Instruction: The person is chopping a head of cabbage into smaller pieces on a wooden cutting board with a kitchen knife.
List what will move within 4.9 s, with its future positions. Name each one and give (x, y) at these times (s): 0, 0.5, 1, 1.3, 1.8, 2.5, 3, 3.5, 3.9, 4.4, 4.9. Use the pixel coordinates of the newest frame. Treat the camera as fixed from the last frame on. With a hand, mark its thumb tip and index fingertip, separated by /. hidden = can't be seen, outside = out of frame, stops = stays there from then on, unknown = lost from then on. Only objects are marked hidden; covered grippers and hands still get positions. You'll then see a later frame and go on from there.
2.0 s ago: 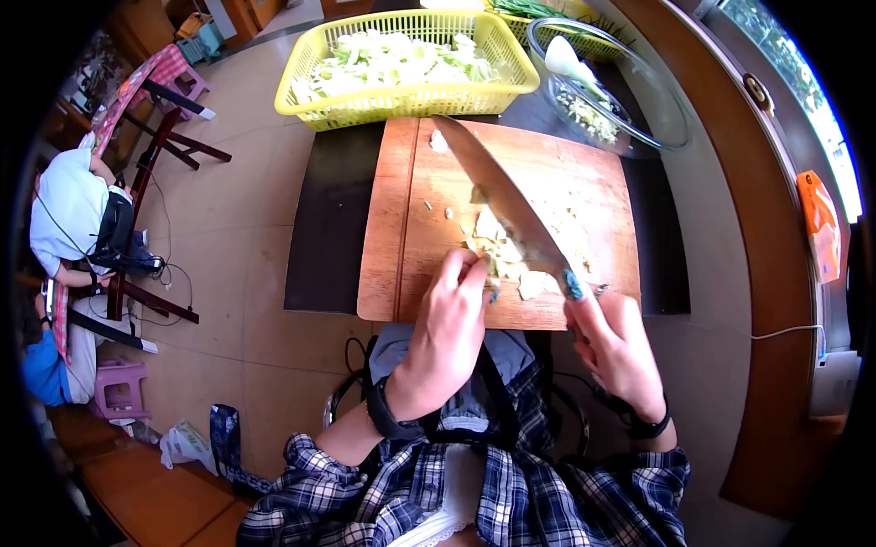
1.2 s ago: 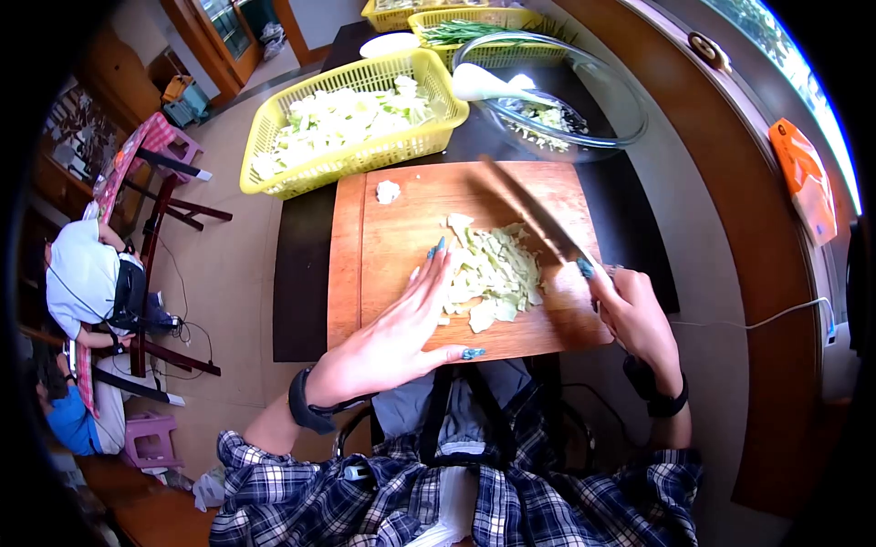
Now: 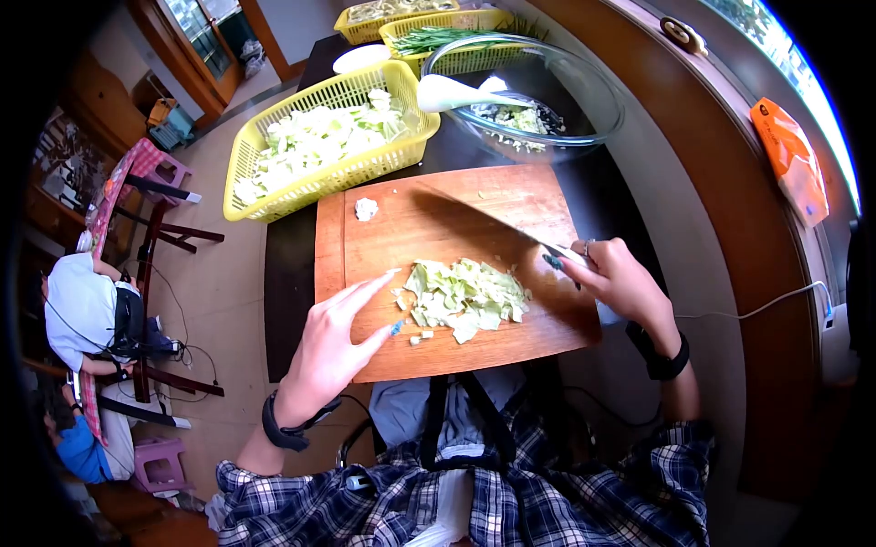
kitchen knife: (515, 230) (568, 287) (550, 305) (519, 294) (499, 273) (501, 263) (517, 259) (548, 251) (515, 267) (516, 259) (504, 269)
pile of chopped cabbage: (463, 297) (463, 297) (468, 296) (467, 295) (460, 284) (455, 284) (452, 279) (456, 275) (458, 282) stops
left hand: (385, 323)/(386, 267) (407, 339)/(440, 248) (413, 326)/(433, 255) (425, 331)/(440, 263) (420, 312)/(429, 251) (456, 289)/(457, 278) (441, 327)/(453, 306) (469, 328)/(484, 305) (472, 343)/(487, 311) (466, 346)/(490, 312) (468, 352)/(498, 316)
right hand: (560, 259)/(586, 274) (616, 330)/(598, 367) (581, 363)/(558, 395) (550, 349)/(527, 385) (534, 325)/(540, 372) (548, 320)/(549, 359) (559, 320)/(561, 360) (588, 312)/(583, 351) (555, 313)/(565, 361) (559, 308)/(564, 360) (547, 315)/(559, 362)

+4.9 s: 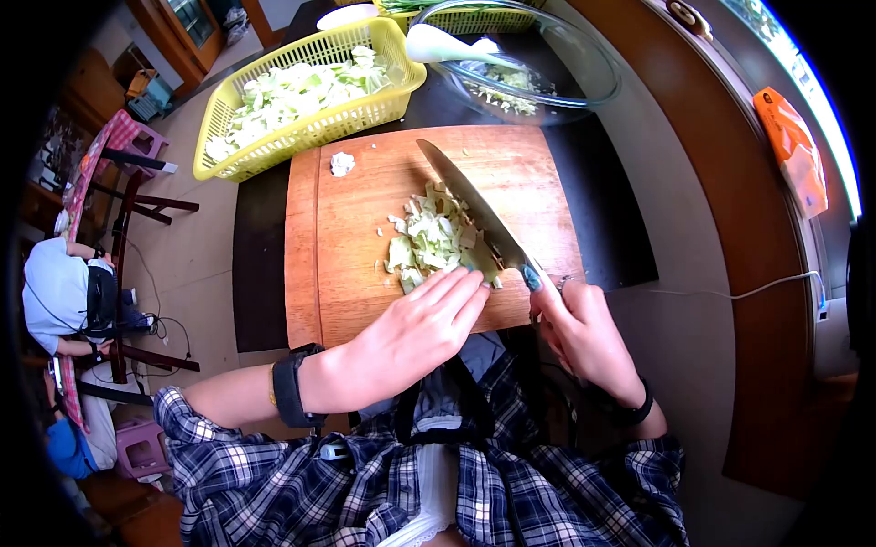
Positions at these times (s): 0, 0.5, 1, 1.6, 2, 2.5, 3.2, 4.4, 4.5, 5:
kitchen knife: (490, 227) (490, 221) (502, 217) (499, 224) (495, 237) (503, 229) (498, 237) (515, 236) (517, 239) (567, 226)
left hand: (449, 317)/(482, 277) (446, 326)/(480, 291) (452, 339)/(483, 304) (452, 345)/(482, 308) (455, 346)/(479, 309) (466, 350)/(492, 317) (458, 355)/(477, 327) (462, 354)/(484, 317) unknown
right hand: (535, 278)/(547, 331) (534, 277)/(545, 334) (547, 276)/(549, 330) (542, 293)/(550, 349) (532, 297)/(529, 337) (541, 293)/(544, 346) (543, 293)/(541, 347) (558, 302)/(556, 351) (554, 304)/(550, 348) (603, 289)/(589, 326)

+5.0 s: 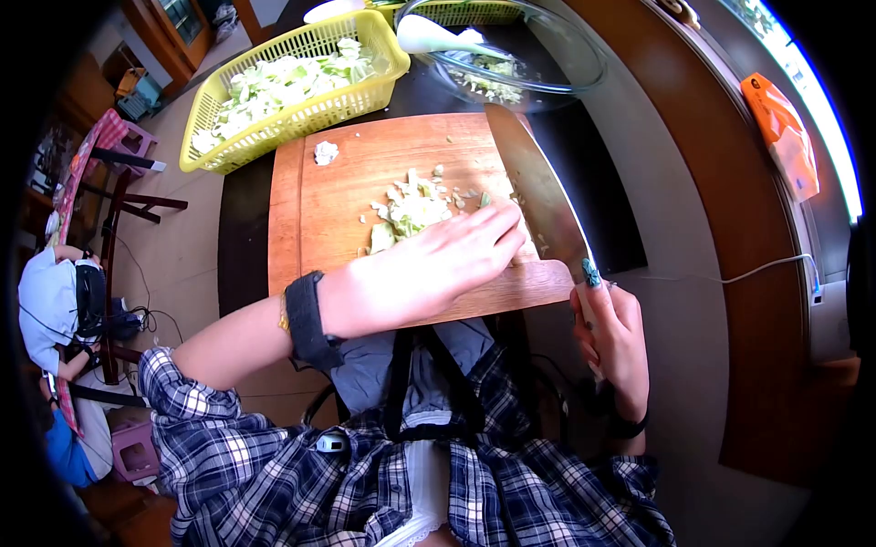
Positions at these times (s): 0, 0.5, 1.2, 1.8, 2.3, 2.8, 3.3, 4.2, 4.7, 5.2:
kitchen knife: (552, 209) (558, 217) (515, 210) (504, 213) (483, 214) (472, 223) (549, 210) (511, 155) (531, 165) (489, 192)
pile of chopped cabbage: (428, 222) (437, 220) (434, 223) (418, 228) stops
left hand: (468, 260)/(509, 234) (492, 250)/(506, 238) (452, 270)/(472, 231) (416, 325)/(430, 276) (406, 340)/(418, 286) (396, 466)/(413, 389) (345, 297)/(357, 215) (335, 273)/(352, 193) (342, 282)/(358, 195) (373, 254)/(388, 180)
right hand: (591, 272)/(577, 312) (596, 275)/(579, 315) (555, 263)/(554, 308) (545, 268)/(547, 313) (524, 269)/(531, 314) (522, 281)/(536, 331) (595, 259)/(574, 297) (565, 173)/(568, 222) (584, 202)/(594, 248) (544, 236)/(551, 288)

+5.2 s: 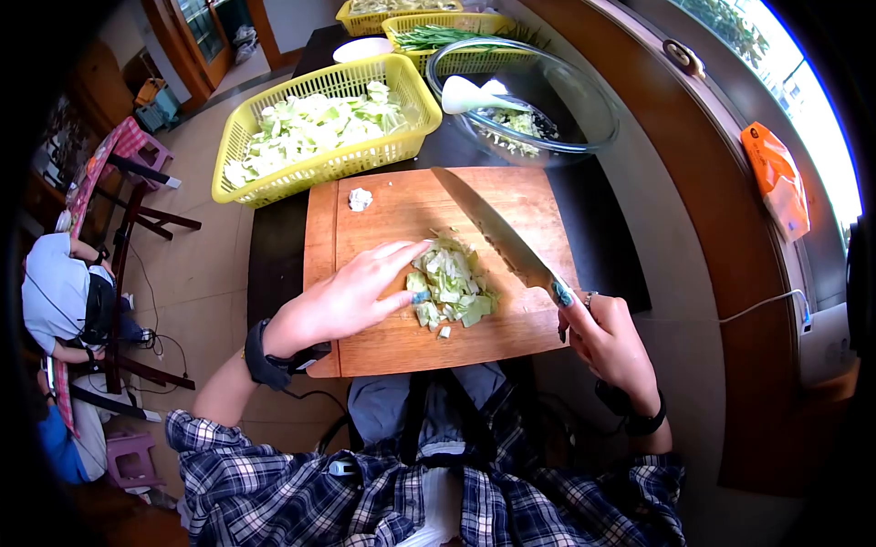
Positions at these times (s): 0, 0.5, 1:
kitchen knife: (517, 250) (527, 261) (472, 280)
left hand: (410, 301)/(426, 234) (387, 293)/(414, 237) (379, 342)/(386, 313)
right hand: (565, 291)/(568, 335) (573, 310)/(571, 352) (542, 354)/(553, 367)

